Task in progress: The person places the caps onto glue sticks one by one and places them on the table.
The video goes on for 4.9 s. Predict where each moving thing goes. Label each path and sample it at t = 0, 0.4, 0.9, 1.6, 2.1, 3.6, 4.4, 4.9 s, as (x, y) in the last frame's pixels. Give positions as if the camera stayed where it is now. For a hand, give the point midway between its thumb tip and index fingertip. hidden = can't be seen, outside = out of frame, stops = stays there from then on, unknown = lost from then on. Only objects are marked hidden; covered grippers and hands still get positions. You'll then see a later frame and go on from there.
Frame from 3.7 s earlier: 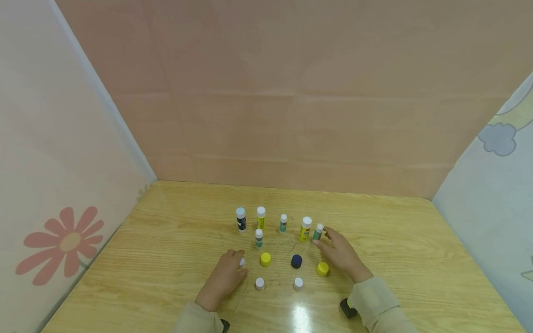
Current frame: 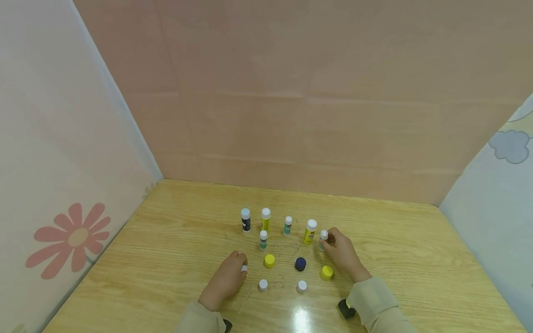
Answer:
small green glue stick: (323, 240) (324, 242) (324, 242) (317, 245) (317, 248) (310, 254) (309, 258) (305, 261)
small white cap: (244, 268) (244, 268) (246, 267) (248, 262) (255, 259) (262, 258) (266, 258) (268, 258)
left hand: (250, 274) (250, 273) (251, 272) (255, 264) (262, 261) (266, 261) (269, 261) (271, 262)
right hand: (327, 243) (329, 244) (328, 243) (321, 247) (319, 251) (313, 256) (311, 262) (307, 264)

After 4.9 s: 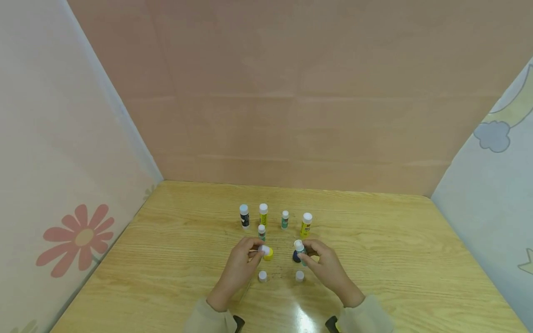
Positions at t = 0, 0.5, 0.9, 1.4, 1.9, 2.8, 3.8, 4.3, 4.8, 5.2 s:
small green glue stick: (301, 252) (298, 254) (295, 255) (292, 259) (290, 262) (290, 265) (289, 268) (289, 271) stops
small white cap: (266, 250) (269, 252) (270, 252) (272, 252) (274, 254) (276, 255) (278, 259) (279, 261) (279, 265) (279, 267)
left hand: (268, 253) (271, 255) (272, 254) (274, 256) (277, 257) (279, 258) (280, 260) (281, 262) (282, 266) (282, 267)
right hand: (302, 255) (300, 258) (296, 260) (292, 263) (291, 266) (290, 270) (288, 272) (288, 275) (288, 278) (287, 280)

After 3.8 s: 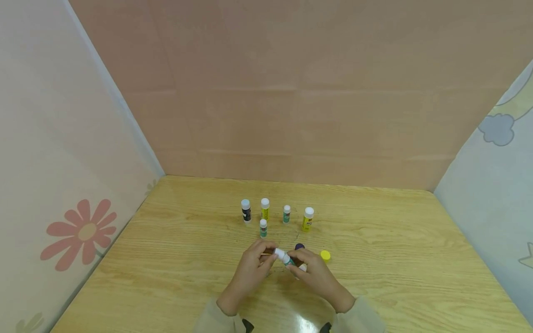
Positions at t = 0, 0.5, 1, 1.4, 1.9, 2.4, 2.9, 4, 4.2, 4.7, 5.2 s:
small white cap: (280, 253) (281, 256) (281, 260) (280, 261) (280, 262) stops
left hand: (282, 255) (283, 257) (284, 260) (284, 262) (283, 264) stops
right hand: (290, 266) (290, 269) (289, 273) stops

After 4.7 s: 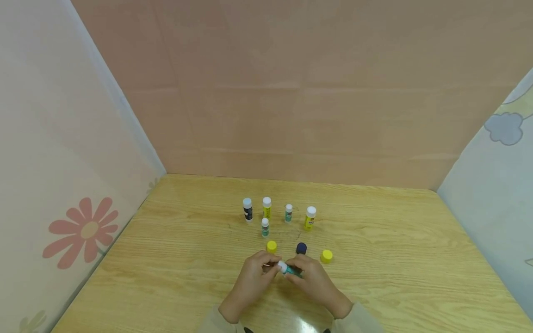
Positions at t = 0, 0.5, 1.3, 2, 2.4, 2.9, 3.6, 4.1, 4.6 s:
small green glue stick: (290, 270) (291, 270) (297, 269) (308, 264) (315, 263) (324, 263) (336, 262) (342, 262) (345, 263)
small white cap: (282, 265) (283, 266) (288, 263) (299, 257) (308, 256) (317, 255) (330, 254) (336, 254) (339, 257)
right hand: (288, 277) (289, 276) (294, 274) (307, 268) (316, 268) (324, 267) (337, 264) (344, 264) (348, 267)

